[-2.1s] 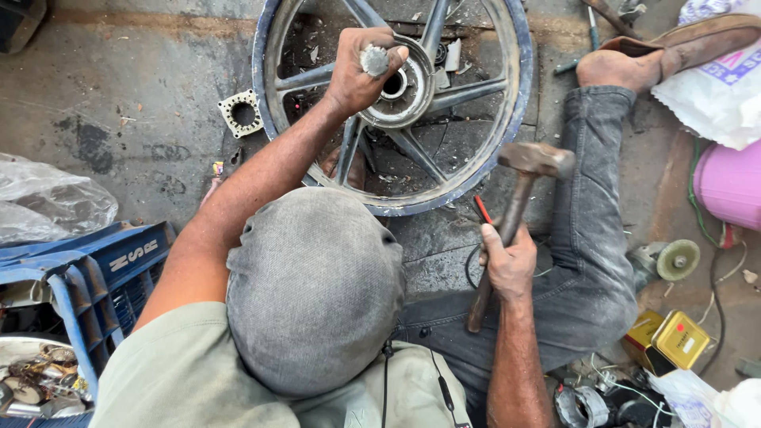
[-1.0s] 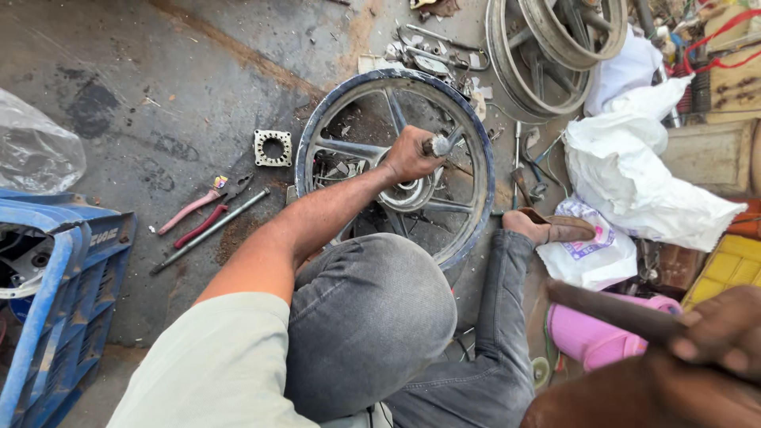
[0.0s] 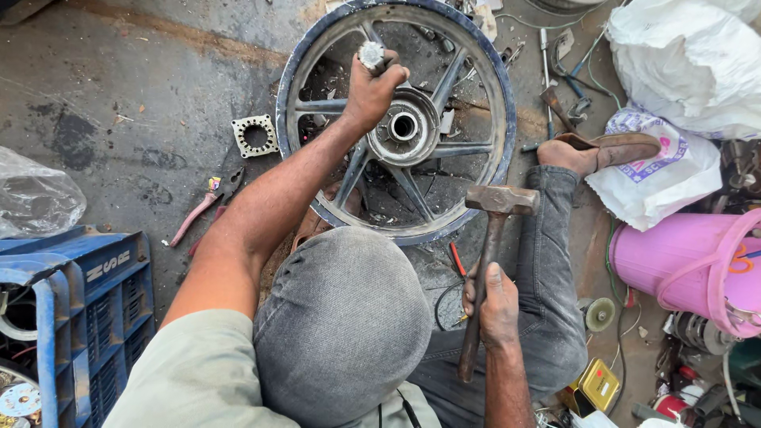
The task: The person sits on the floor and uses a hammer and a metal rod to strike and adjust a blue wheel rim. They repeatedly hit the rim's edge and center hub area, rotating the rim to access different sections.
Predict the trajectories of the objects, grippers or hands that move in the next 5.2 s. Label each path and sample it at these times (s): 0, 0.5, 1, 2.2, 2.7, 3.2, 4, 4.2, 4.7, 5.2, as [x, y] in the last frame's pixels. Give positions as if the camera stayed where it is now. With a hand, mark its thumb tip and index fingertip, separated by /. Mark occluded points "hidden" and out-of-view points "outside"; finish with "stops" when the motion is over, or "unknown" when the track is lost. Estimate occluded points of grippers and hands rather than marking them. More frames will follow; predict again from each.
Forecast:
short sledge hammer: [491, 250] [480, 249] [475, 166] [513, 242] [474, 262] [478, 260] [461, 255] [450, 255] [449, 266] [451, 296]
steel chisel rod: [373, 63] [392, 79] [412, 84] [378, 39] [336, 99] [345, 115] [339, 55] [297, 65] [140, 78] [140, 229]
left hand: [412, 60]/[393, 75] [417, 73]/[404, 91] [448, 75]/[434, 89] [420, 29]/[402, 28] [375, 120]/[363, 101] [370, 128]/[376, 112] [375, 66]/[365, 63] [346, 57]/[336, 62] [261, 49]/[245, 67] [283, 196]/[276, 193]
right hand: [497, 265]/[472, 275] [485, 265]/[463, 275] [479, 190]/[462, 205] [518, 256]/[492, 264] [465, 273]/[459, 286] [468, 270]/[463, 284] [440, 267]/[445, 274] [432, 263]/[437, 274] [431, 270]/[434, 281] [430, 304]/[437, 309]

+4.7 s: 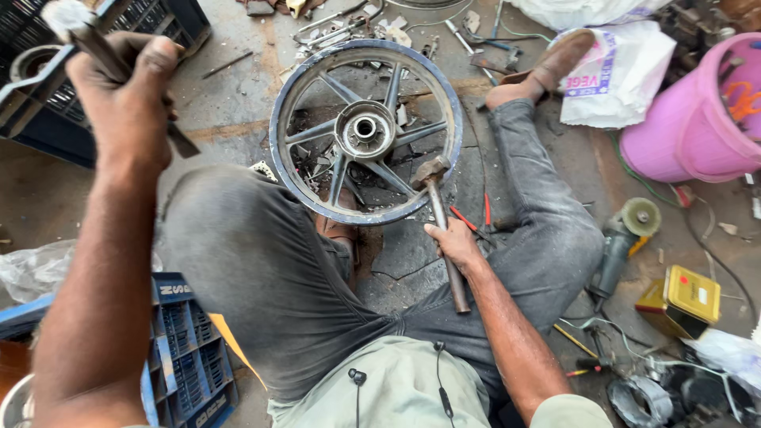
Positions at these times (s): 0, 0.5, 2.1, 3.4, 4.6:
short sledge hammer: [441, 218] [437, 228] [391, 237] [403, 225] [386, 228]
steel chisel rod: [121, 76] [108, 92] [303, 55] [307, 73] [285, 84]
left hand: [167, 45]/[170, 64] [157, 61]/[164, 72] [300, 17]/[308, 36] [323, 44]/[331, 60] [295, 45]/[305, 65]
right hand: [426, 226]/[436, 237] [421, 241]/[433, 247] [381, 258]/[398, 263] [393, 242]/[411, 250] [386, 249]/[402, 241]

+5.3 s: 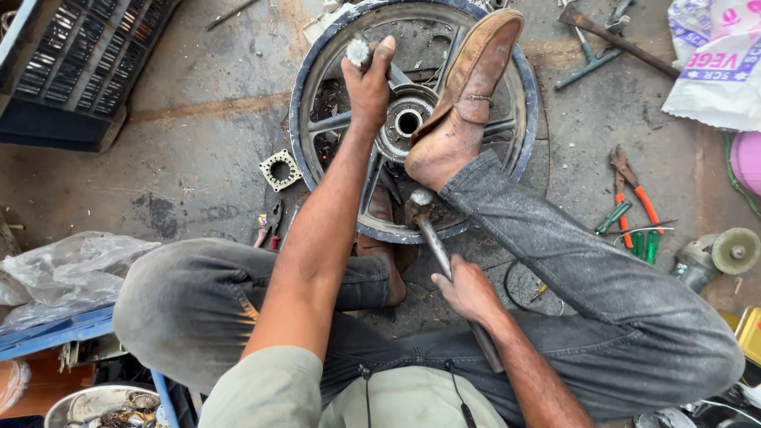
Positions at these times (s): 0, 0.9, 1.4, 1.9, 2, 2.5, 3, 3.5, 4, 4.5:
short sledge hammer: [441, 256] [456, 258] [502, 166] [689, 116] outside [513, 148] [752, 201] [543, 313] [520, 300] [522, 299]
steel chisel rod: [361, 59] [371, 77] [412, 88] [412, 78] [413, 76] [398, 76] [351, 39] [356, 172] [367, 175] [364, 169]
left hand: [389, 31]/[380, 35] [396, 56]/[400, 75] [439, 64]/[427, 85] [439, 69]/[418, 75] [438, 62]/[417, 75] [421, 59]/[412, 61] [374, 22]/[372, 40] [403, 143]/[370, 129] [404, 145]/[372, 131] [406, 148]/[375, 134]
right hand: [435, 276]/[452, 277] [449, 283]/[467, 287] [491, 197]/[483, 198] [624, 172]/[627, 176] [755, 186]/outside [522, 162]/[515, 194] [724, 285]/[641, 230] [548, 343]/[529, 341] [524, 326]/[506, 325] [527, 327]/[508, 326]

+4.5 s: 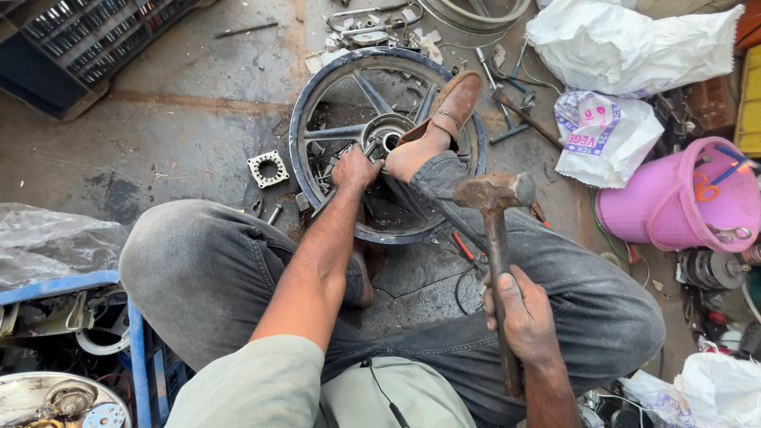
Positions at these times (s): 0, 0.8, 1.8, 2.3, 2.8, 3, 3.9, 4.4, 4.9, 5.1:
short sledge hammer: [498, 256] [492, 234] [479, 218] [474, 225] [472, 198] [465, 152] [443, 132] [705, 125] [502, 164] [498, 173]
steel chisel rod: [347, 176] [354, 111] [374, 86] [381, 104] [390, 101] [390, 100] [405, 99] [415, 91] [374, 69] [368, 68]
left hand: [388, 160]/[360, 148] [377, 110]/[359, 121] [394, 74]/[392, 99] [401, 88]/[392, 114] [414, 88]/[405, 106] [417, 90]/[406, 104] [421, 97]/[420, 90] [428, 87]/[420, 89] [399, 61]/[394, 72] [393, 59]/[388, 75]
right hand: [505, 273]/[485, 284] [500, 249]/[482, 263] [484, 232]/[472, 246] [479, 235]/[466, 251] [474, 211]/[462, 225] [469, 166]/[458, 181] [451, 144]/[449, 169] [593, 128]/[569, 148] [511, 176]/[490, 197] [506, 186]/[485, 206]

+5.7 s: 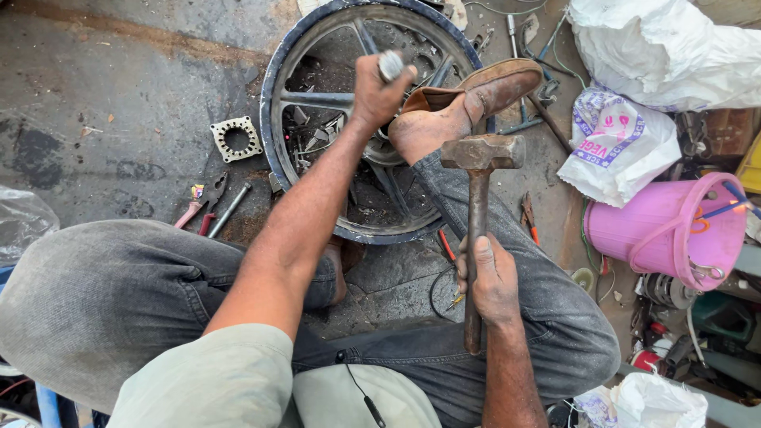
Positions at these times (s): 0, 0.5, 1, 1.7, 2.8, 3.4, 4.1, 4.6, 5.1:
short sledge hammer: [478, 216] [482, 162] [752, 287] [544, 205] [491, 206] [485, 209] [490, 250] [495, 251] [474, 229]
steel chisel rod: [389, 70] [405, 84] [409, 75] [384, 48] [367, 79] [376, 28] [334, 81] [305, 119] [269, 173]
left hand: [417, 57]/[410, 73] [435, 70]/[427, 74] [429, 65]/[423, 67] [416, 43]/[405, 30] [398, 55]/[386, 71] [404, 12]/[384, 34] unknown
right hand: [484, 237]/[462, 250] [478, 193]/[460, 202] [648, 198]/[589, 217] [553, 227]/[516, 234] [492, 218]/[474, 231] [477, 220]/[469, 234] [465, 264]/[466, 272] [474, 264]/[474, 269] [456, 239]/[457, 243]

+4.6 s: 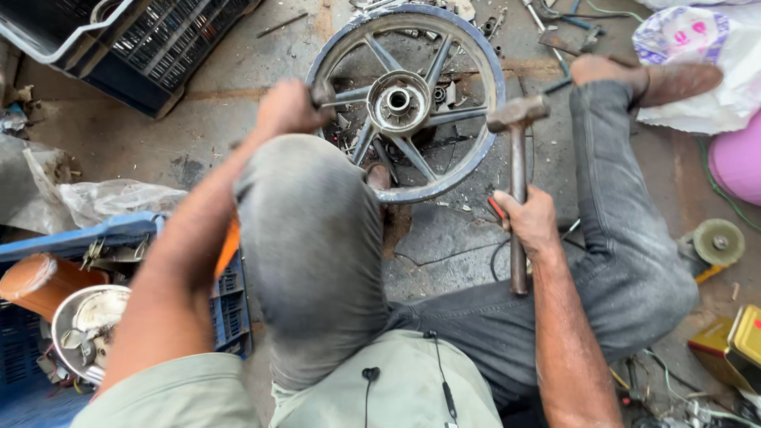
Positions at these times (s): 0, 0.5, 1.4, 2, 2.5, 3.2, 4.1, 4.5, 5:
short sledge hammer: [518, 176] [520, 180] [516, 189] [507, 201] [499, 202] [496, 207] stops
steel chisel rod: [319, 95] [323, 162] [341, 182] [333, 181] [333, 182] stops
blue spoked wheel rim: [400, 101] [397, 104] [400, 112] [400, 111] [402, 112] [404, 119] stops
left hand: [329, 115]/[314, 112] [368, 170]/[348, 143] [377, 190]/[359, 153] [376, 190]/[361, 168] [378, 190]/[362, 165] stops
right hand: [497, 194]/[503, 202] [501, 193]/[504, 198] [499, 200]/[502, 205] [492, 202]/[493, 206] [484, 207]/[485, 214] [478, 222]/[484, 234] stops

